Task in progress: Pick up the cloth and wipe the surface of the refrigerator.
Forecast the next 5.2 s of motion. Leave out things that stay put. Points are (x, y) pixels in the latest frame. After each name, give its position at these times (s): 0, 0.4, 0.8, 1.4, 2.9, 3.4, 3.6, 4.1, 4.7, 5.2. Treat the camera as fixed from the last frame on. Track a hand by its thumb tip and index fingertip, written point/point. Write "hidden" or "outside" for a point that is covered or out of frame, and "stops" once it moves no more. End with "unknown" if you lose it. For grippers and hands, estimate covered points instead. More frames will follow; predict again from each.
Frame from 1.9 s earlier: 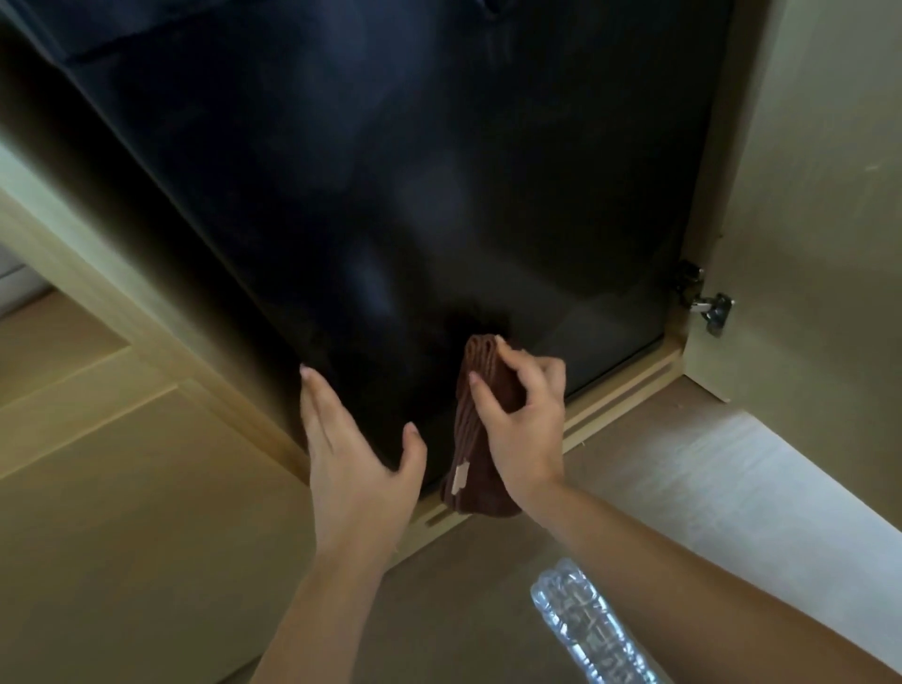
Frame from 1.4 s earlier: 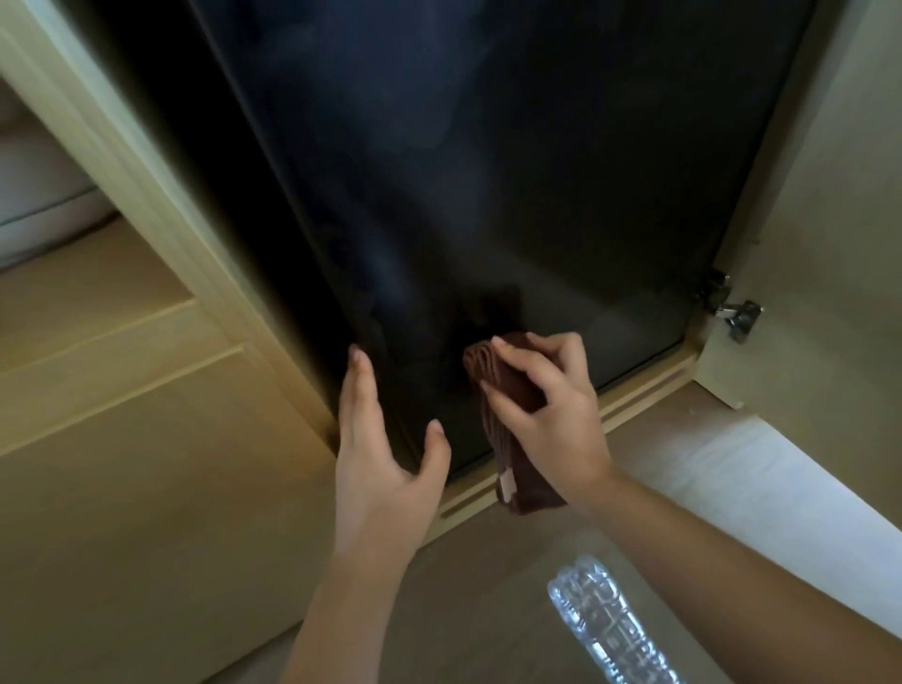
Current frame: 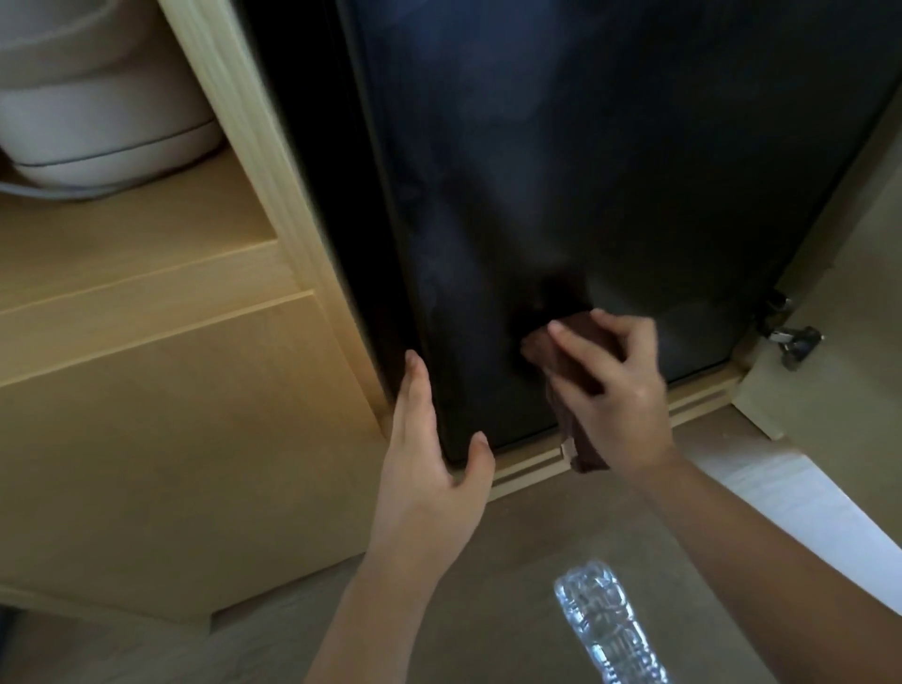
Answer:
brown folded cloth: (569, 388) (539, 446) (601, 400) (720, 335) (752, 296) (689, 374) (671, 379) (659, 390) (667, 401) (644, 397)
left hand: (482, 431)/(419, 346) (496, 428)/(421, 349) (526, 421)/(460, 335) (729, 349)/(737, 252) (726, 350)/(735, 265) (673, 426)/(662, 366) (690, 419)/(671, 356) (695, 421)/(671, 349) (694, 426)/(668, 354) (609, 458)/(566, 403)
right hand: (554, 375)/(559, 322) (521, 404)/(534, 362) (591, 352)/(613, 314) (764, 279)/(782, 264) (795, 253)/(838, 233) (731, 342)/(761, 330) (696, 350)/(730, 336) (688, 359)/(717, 347) (702, 370)/(728, 357) (674, 360)/(704, 345)

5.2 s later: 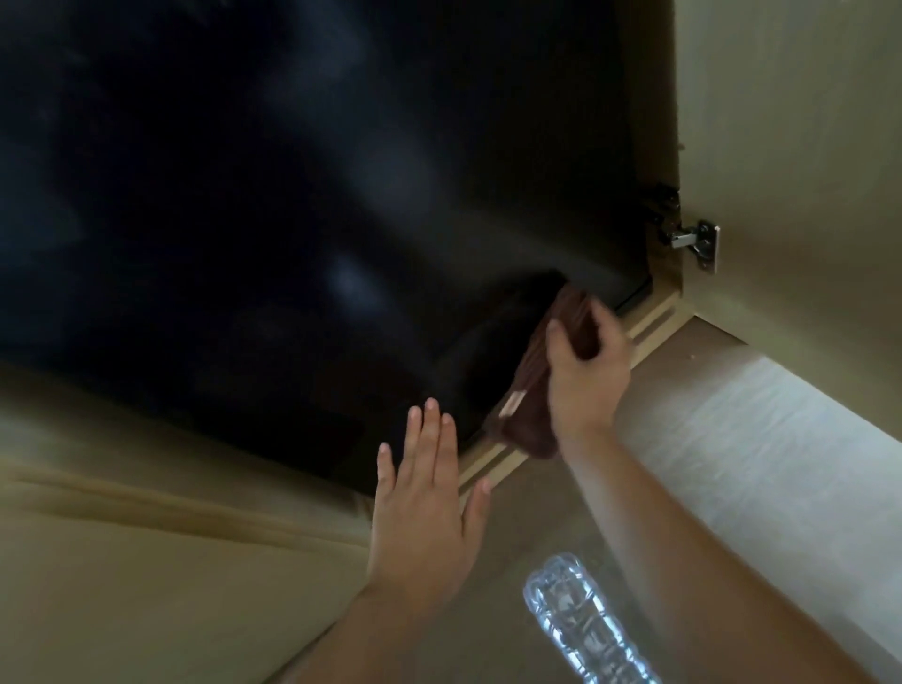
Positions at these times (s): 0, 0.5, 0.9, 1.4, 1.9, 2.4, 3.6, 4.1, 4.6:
brown folded cloth: (540, 374) (508, 388) (443, 456) (408, 505) (419, 509) (401, 531) (436, 508) (468, 486) (460, 476)
left hand: (486, 473)/(448, 417) (399, 522)/(356, 465) (384, 531)/(314, 488) (365, 519)/(303, 469) (318, 578)/(293, 511) (319, 597)/(283, 535) (340, 568)/(299, 516) (368, 518)/(318, 474) (375, 493)/(319, 466)
right hand: (556, 322)/(587, 290) (509, 339)/(532, 299) (437, 416)/(444, 370) (403, 465)/(407, 423) (405, 498)/(395, 460) (384, 526)/(371, 489) (420, 497)/(407, 462) (451, 473)/(444, 440) (455, 438)/(459, 401)

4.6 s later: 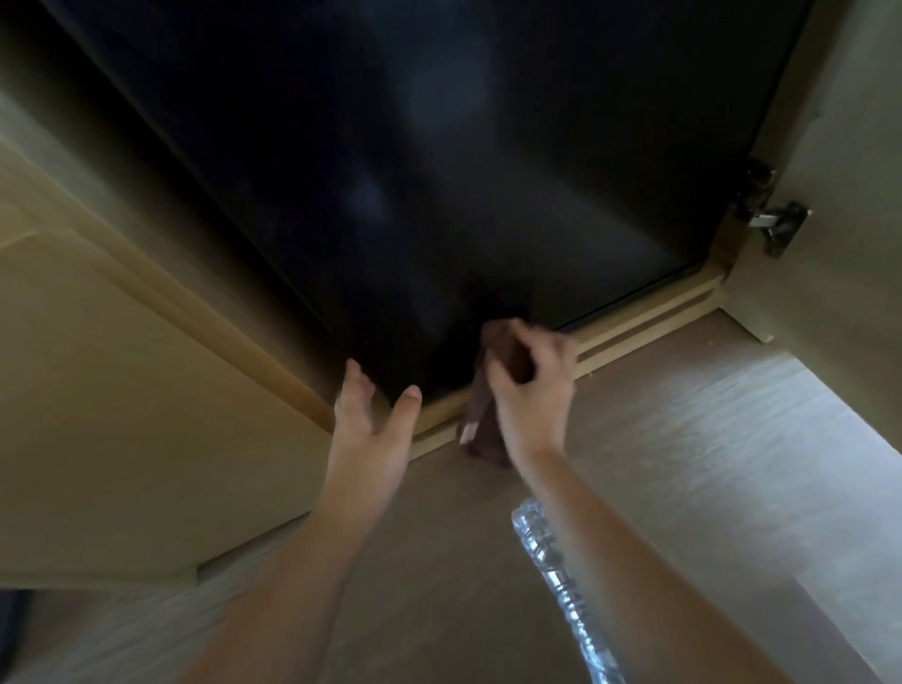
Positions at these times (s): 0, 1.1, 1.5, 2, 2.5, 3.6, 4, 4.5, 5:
brown folded cloth: (490, 392) (511, 311) (477, 360) (546, 396) (582, 376) (510, 357) (491, 321) (506, 295) hidden
left hand: (414, 383)/(350, 347) (402, 385)/(338, 337) (404, 382)/(335, 334) (412, 385)/(339, 343) (434, 374)/(343, 342) (381, 333)/(286, 269) (316, 310)/(229, 223) (300, 196)/(279, 131) outside
right hand: (494, 355)/(509, 319) (522, 262)/(567, 232) (461, 345)/(476, 310) (534, 360)/(549, 332) (584, 332)/(597, 305) (500, 297)/(513, 260) (458, 249)/(469, 192) (466, 204)/(463, 112) unknown

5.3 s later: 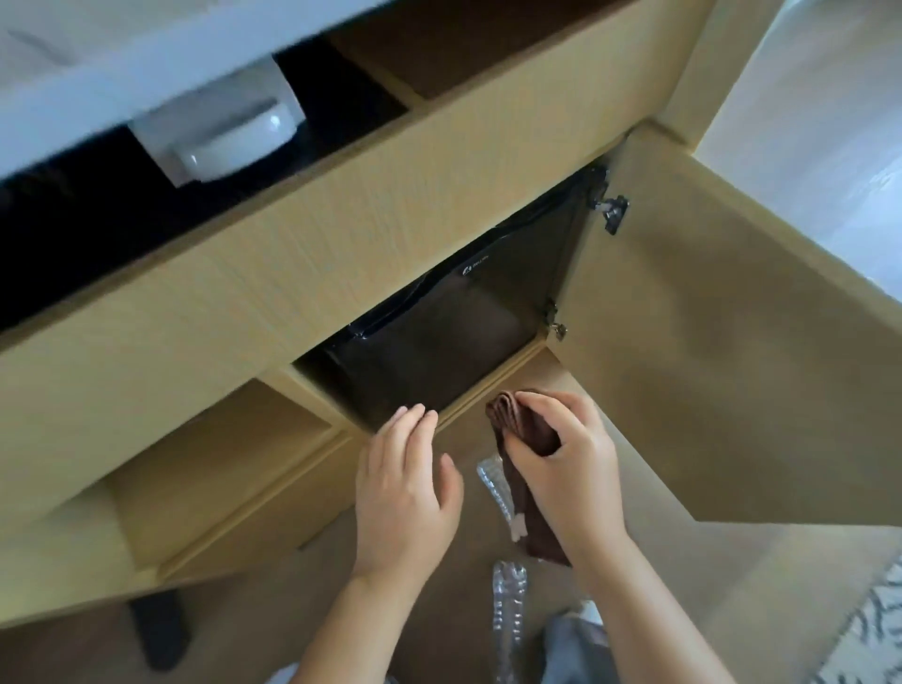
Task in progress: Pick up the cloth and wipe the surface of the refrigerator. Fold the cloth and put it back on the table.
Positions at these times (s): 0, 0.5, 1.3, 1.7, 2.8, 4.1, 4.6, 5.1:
brown folded cloth: (524, 477) (758, 426) hidden hidden outside outside outside outside
left hand: (437, 461)/(432, 419) (475, 410)/(447, 307) unknown
right hand: (502, 433)/(512, 397) (666, 319)/(676, 234) unknown

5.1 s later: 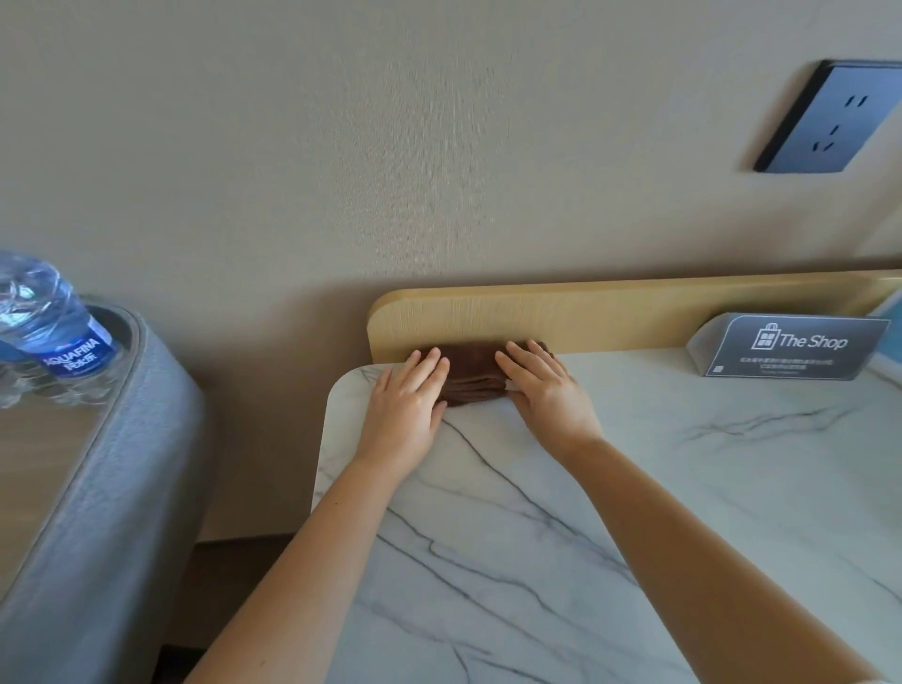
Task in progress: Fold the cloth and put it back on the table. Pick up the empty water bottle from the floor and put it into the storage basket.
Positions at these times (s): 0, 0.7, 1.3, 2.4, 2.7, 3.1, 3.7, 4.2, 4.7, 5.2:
left hand: (435, 400)/(440, 361) (491, 649)/(483, 598) outside unknown
right hand: (514, 384)/(504, 354) (600, 628)/(603, 568) outside unknown

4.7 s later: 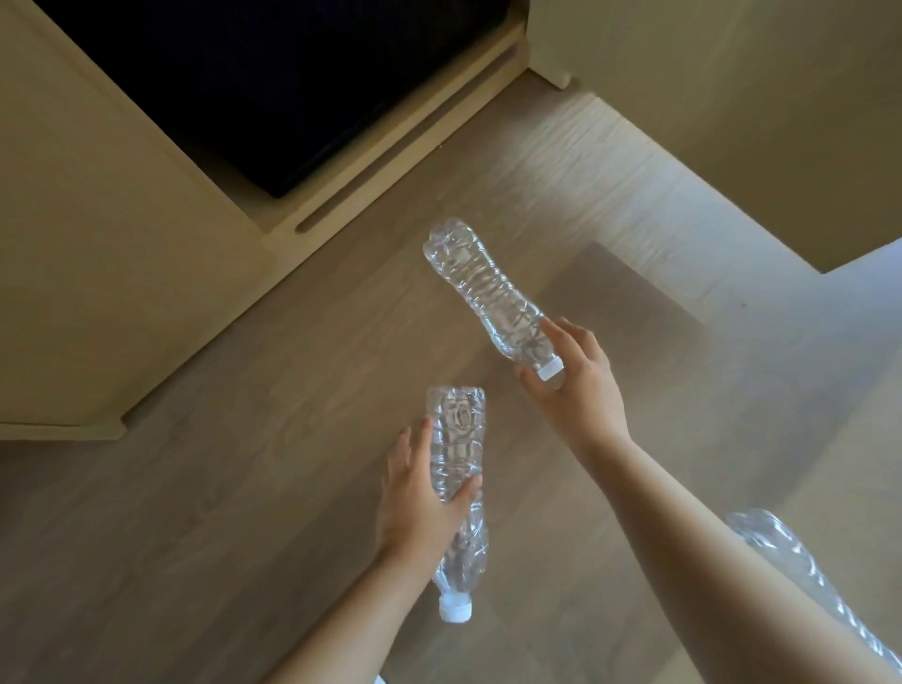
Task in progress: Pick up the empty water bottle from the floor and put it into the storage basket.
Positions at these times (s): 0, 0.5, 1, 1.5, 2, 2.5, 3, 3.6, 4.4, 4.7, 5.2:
empty clear plastic bottle: (492, 298) (492, 297) (530, 339) outside hidden hidden hidden hidden hidden hidden hidden
empty clear plastic bottle: (458, 499) (453, 494) (433, 559) hidden hidden hidden hidden hidden hidden hidden hidden
left hand: (479, 470)/(424, 409) (478, 468)/(430, 410) (463, 483)/(374, 407) unknown
right hand: (520, 365)/(542, 316) (510, 361)/(528, 312) (541, 430)/(580, 363) unknown

